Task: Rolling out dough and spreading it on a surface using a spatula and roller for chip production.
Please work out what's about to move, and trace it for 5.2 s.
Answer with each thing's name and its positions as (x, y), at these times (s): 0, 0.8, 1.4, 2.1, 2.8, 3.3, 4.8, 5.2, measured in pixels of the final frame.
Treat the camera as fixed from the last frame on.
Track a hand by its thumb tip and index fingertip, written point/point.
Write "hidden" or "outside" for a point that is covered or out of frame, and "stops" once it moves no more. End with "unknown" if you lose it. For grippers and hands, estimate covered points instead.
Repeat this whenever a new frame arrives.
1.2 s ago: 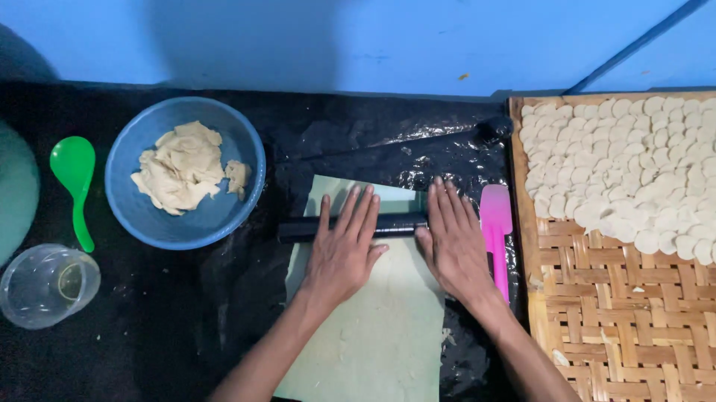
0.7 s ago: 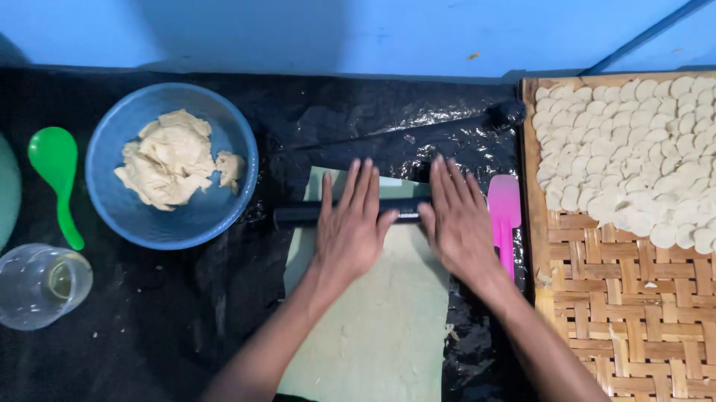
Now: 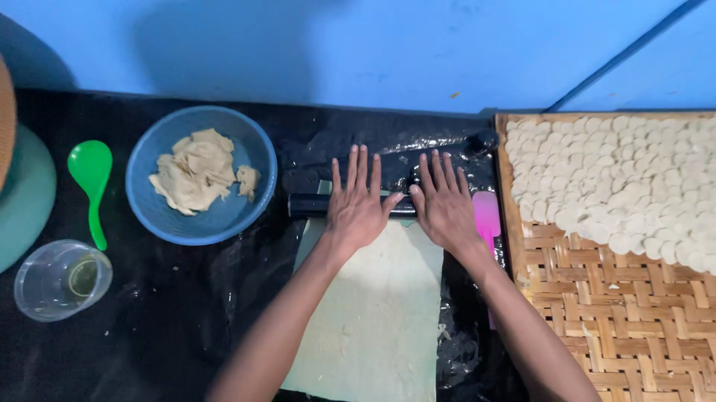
black rolling pin: (375, 207) (281, 224) (271, 237) (276, 232) (276, 232) (320, 243) (360, 223) (321, 229)
left hand: (398, 195)/(372, 155) (295, 231)/(268, 218) (286, 238)/(260, 224) (287, 238)/(262, 223) (288, 237)/(262, 224) (331, 254)/(314, 225) (390, 214)/(367, 171) (340, 241)/(327, 210)
right hand: (414, 189)/(426, 156) (479, 273)/(499, 259) (438, 196)/(439, 186) (444, 176)/(453, 173) (393, 240)/(398, 234) (416, 225)/(414, 222) (402, 213)/(417, 174) (474, 280)/(496, 263)

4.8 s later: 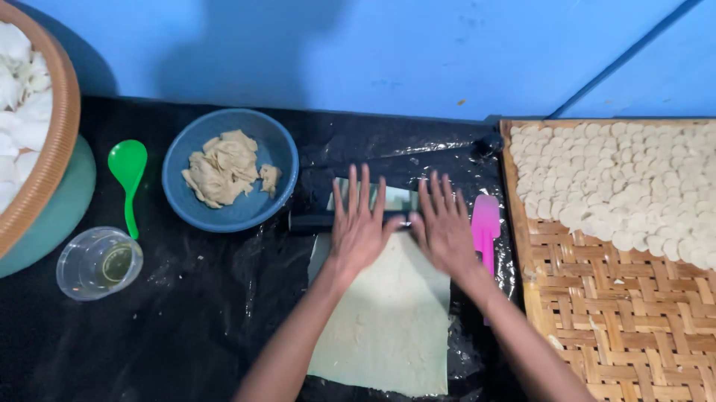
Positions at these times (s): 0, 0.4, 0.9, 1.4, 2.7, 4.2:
black rolling pin: (375, 222) (340, 225) (288, 246) stops
pink spatula: (487, 247) (487, 247) (505, 249) (321, 245) (225, 202) (246, 206)
left hand: (402, 218)/(380, 177) (354, 242)/(343, 212) (334, 250)/(317, 229) (317, 244)/(318, 247) (241, 191)/(241, 191) (264, 186)/(250, 209)
right hand: (413, 216)/(426, 181) (481, 280)/(502, 265) (498, 278)/(511, 267) (341, 295)/(334, 281) (296, 221)/(294, 187) (298, 222)/(296, 189)

